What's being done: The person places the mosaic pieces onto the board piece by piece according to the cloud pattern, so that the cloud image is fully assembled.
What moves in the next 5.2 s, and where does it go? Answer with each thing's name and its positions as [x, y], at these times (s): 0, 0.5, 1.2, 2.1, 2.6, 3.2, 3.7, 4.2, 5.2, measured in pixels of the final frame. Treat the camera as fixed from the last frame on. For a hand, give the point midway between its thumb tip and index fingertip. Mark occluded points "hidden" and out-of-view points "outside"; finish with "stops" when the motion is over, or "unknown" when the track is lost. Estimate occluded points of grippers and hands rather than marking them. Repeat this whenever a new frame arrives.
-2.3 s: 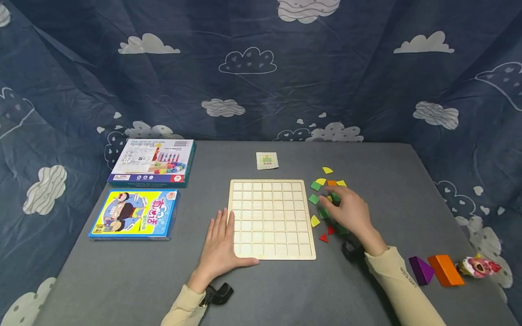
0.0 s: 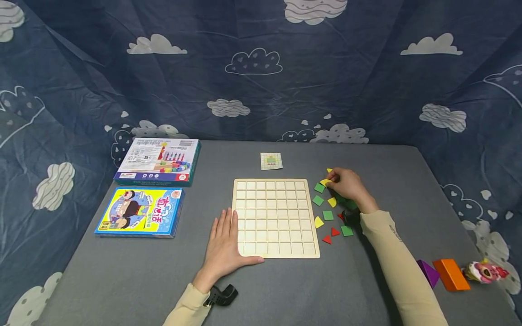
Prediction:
yellow quarter-circle tile: [325, 182] [323, 179] [281, 189] [263, 194] stops
right hand: [334, 181] [330, 178] [289, 187] [271, 192] [270, 192] [269, 192] [269, 192] [270, 192] [296, 187]

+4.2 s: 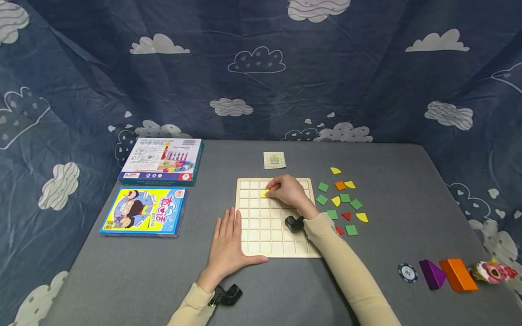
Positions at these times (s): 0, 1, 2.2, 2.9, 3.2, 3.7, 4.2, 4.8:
orange square tile: [340, 186] [340, 186] [338, 185] [338, 184] [337, 185] [322, 184] [293, 189] [279, 190]
right hand: [274, 191] [300, 186] [346, 183] [344, 183] [345, 182] [330, 182] [302, 188] [288, 187]

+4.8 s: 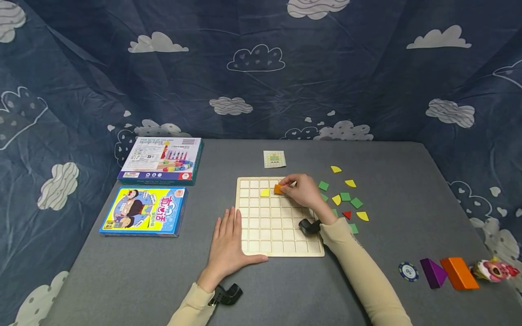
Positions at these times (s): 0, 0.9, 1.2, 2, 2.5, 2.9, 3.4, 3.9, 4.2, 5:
yellow quarter-circle tile: [336, 169] [336, 169] [336, 169] [336, 169] [336, 169] [336, 169] [334, 168] [335, 168] [335, 169] [321, 175]
right hand: [288, 186] [283, 189] [283, 188] [284, 190] [290, 190] [313, 179] [337, 168] [342, 169] [343, 170] [327, 176]

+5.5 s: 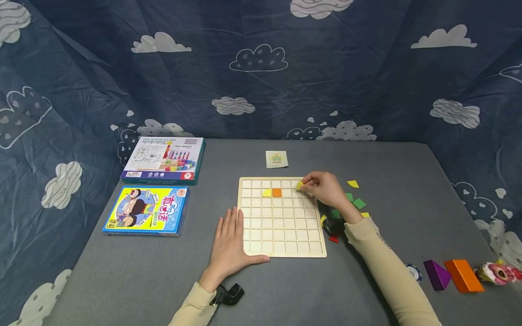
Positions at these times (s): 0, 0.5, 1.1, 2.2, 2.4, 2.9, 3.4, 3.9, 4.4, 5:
yellow quarter-circle tile: [300, 185] [289, 191] stops
right hand: [308, 186] [297, 189] [294, 190] [296, 192] [296, 192] [298, 195] [320, 198] [331, 214] [330, 219] [335, 221]

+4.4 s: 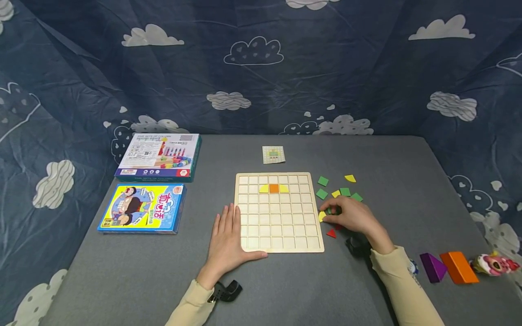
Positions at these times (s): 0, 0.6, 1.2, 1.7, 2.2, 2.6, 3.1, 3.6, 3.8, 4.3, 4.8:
yellow quarter-circle tile: [322, 216] [325, 216] [328, 217] [304, 207] [273, 199] [259, 197] [253, 198] stops
right hand: [328, 215] [333, 217] [334, 217] [311, 207] [281, 197] [269, 195] [263, 196] stops

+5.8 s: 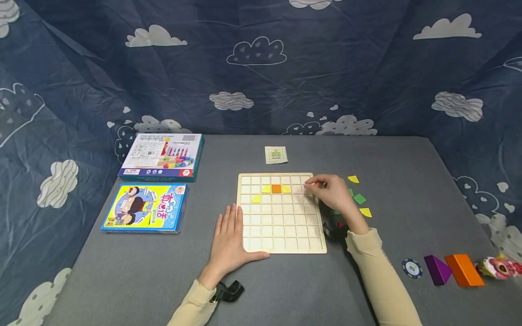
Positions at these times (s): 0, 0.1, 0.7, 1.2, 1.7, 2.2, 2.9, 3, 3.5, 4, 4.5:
green square tile: hidden hidden [323, 194] [323, 193] [323, 195] [315, 192] [278, 197] [276, 197] [267, 198] stops
right hand: [312, 185] [317, 185] [333, 192] [332, 194] [332, 195] [324, 193] [289, 194] [286, 194] [278, 195] stops

